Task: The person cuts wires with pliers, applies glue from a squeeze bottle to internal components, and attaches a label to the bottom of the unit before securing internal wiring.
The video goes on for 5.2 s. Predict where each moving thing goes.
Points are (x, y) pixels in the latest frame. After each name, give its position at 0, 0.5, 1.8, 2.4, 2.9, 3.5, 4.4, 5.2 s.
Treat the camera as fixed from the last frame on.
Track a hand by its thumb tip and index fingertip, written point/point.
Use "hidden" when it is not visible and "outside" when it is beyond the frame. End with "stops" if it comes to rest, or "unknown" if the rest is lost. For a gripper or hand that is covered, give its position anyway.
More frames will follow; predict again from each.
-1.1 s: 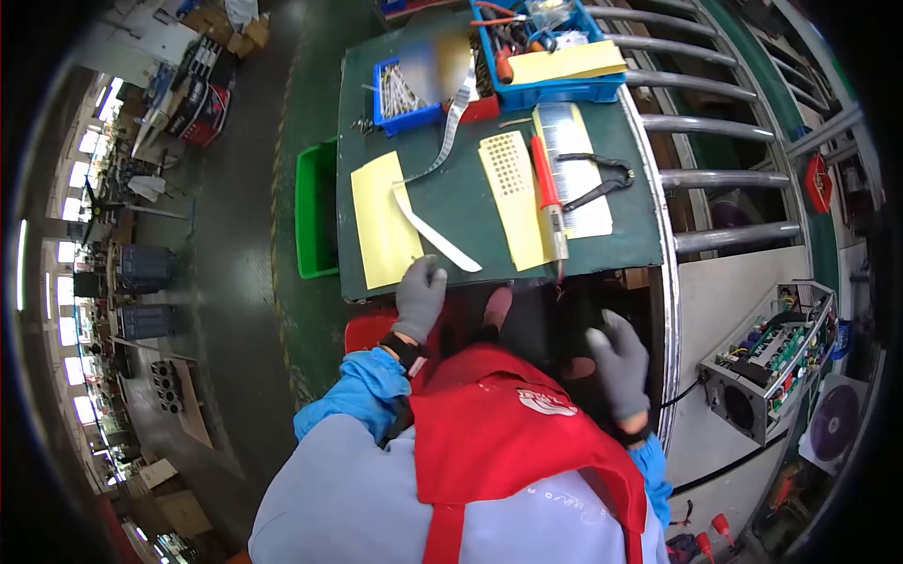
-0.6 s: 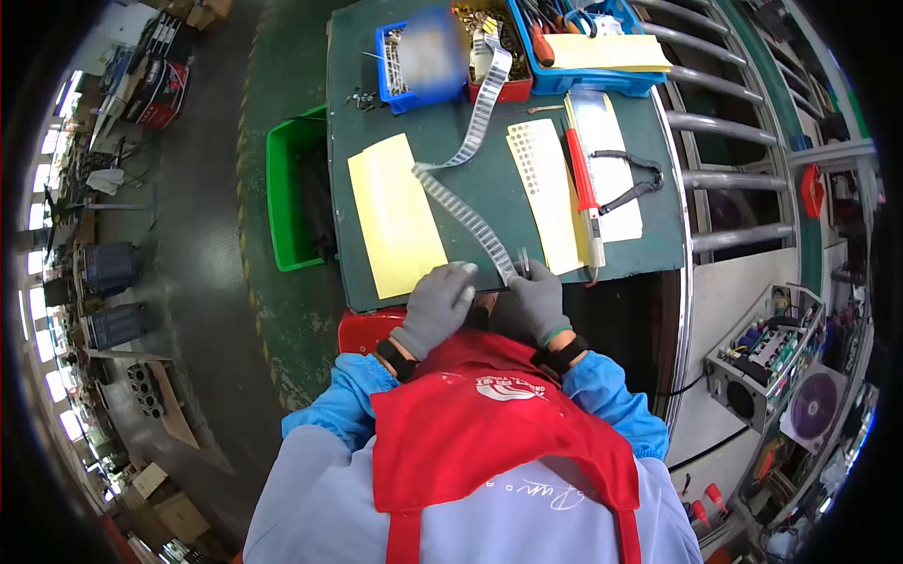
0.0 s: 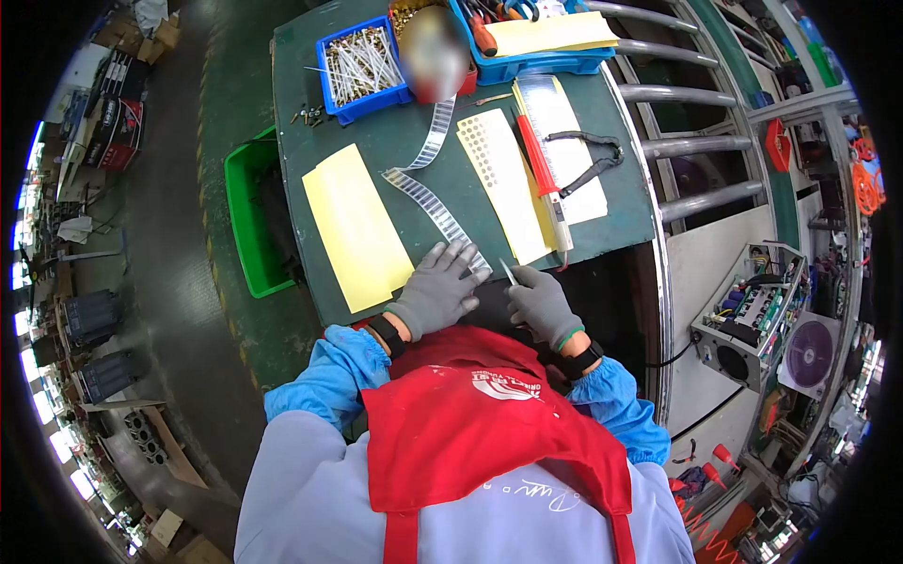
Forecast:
metal tweezers: (508, 274) (490, 280) (770, 495) (758, 513) (768, 501) (789, 486) (786, 434) (784, 422)
long strip of silver labels: (394, 173) (390, 175) (523, 253) stops
small silver label: hidden hidden (739, 449) (752, 478) (758, 492) (775, 464) (749, 371) (752, 371)
left hand: (476, 300)/(485, 269) (474, 303)/(484, 272) (738, 377)/(750, 358) (769, 372)/(768, 358) (773, 381)/(771, 363) (773, 374)/(772, 361) (750, 370)/(763, 363) (753, 379)/(762, 364)
right hand: (510, 287)/(505, 274) (507, 280)/(504, 281) (719, 468)/(721, 460) (741, 498)/(741, 496) (749, 492)/(750, 490) (761, 472)/(761, 469) (737, 394)/(740, 384) (736, 384)/(742, 376)

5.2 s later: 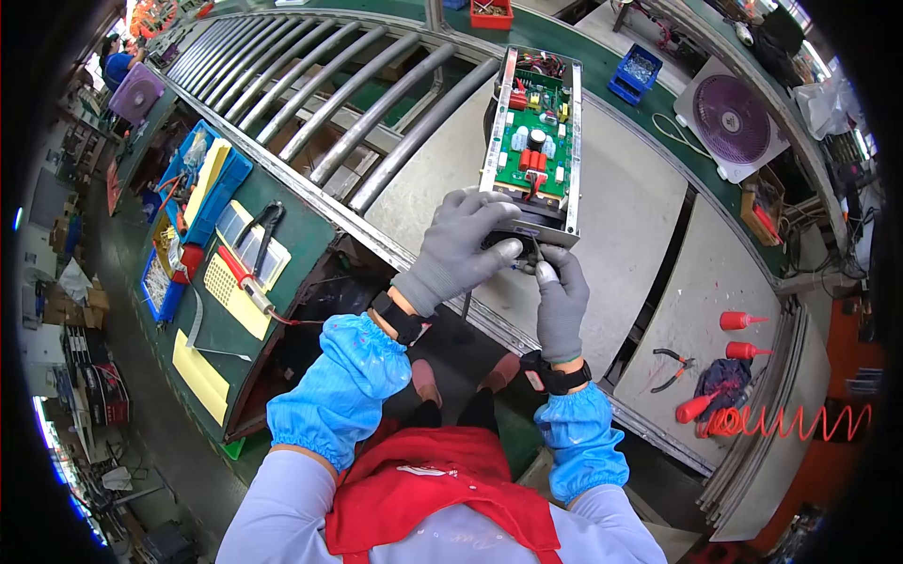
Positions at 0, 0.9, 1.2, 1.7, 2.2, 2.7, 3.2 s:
metal tweezers: (539, 255) (538, 240) (541, 236) (535, 284) (342, 378) (209, 345) (209, 345)
left hand: (513, 245)/(511, 212) (516, 237)/(511, 213) (522, 235)/(510, 214) (529, 241)/(512, 206) (357, 367)/(375, 365) (214, 338)/(216, 336) (328, 288)/(340, 280)
right hand: (542, 267)/(539, 250) (544, 267)/(540, 249) (544, 266)/(540, 250) (534, 309)/(532, 292) (395, 389)/(395, 364) (450, 335)/(471, 336) (464, 359)/(471, 348)

